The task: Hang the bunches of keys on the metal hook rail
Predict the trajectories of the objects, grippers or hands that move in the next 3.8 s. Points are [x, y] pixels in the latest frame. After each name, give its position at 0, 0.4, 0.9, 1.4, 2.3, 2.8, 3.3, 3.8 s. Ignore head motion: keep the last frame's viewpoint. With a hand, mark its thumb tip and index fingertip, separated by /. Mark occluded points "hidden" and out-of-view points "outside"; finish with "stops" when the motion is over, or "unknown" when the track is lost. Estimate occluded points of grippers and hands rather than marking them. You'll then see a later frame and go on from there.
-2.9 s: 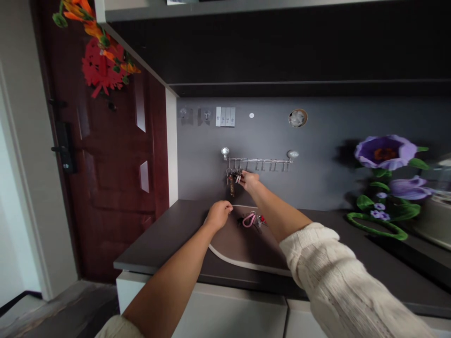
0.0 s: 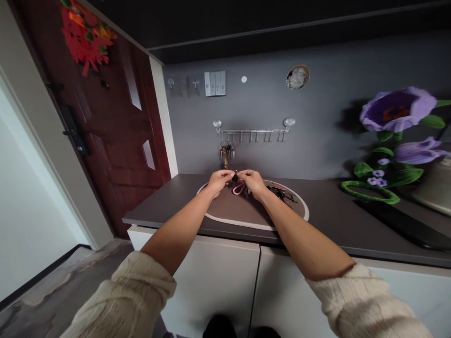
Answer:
black-headed key bunch: [235, 178] [237, 177] [240, 167] [240, 145] [243, 148] stops
left hand: [235, 173]/[235, 173] [237, 173]/[237, 173] [235, 175]/[237, 177] [235, 178]/[237, 180] [235, 178]/[237, 180] [234, 178]/[236, 180] [237, 181]/[238, 183] [243, 184]/[242, 187]
right hand: [238, 174]/[237, 175] [239, 172]/[240, 174] [243, 161]/[244, 164] [244, 141]/[243, 141] [246, 146]/[244, 146] [248, 150]/[246, 149] [251, 170]/[248, 170] [251, 178]/[248, 180]

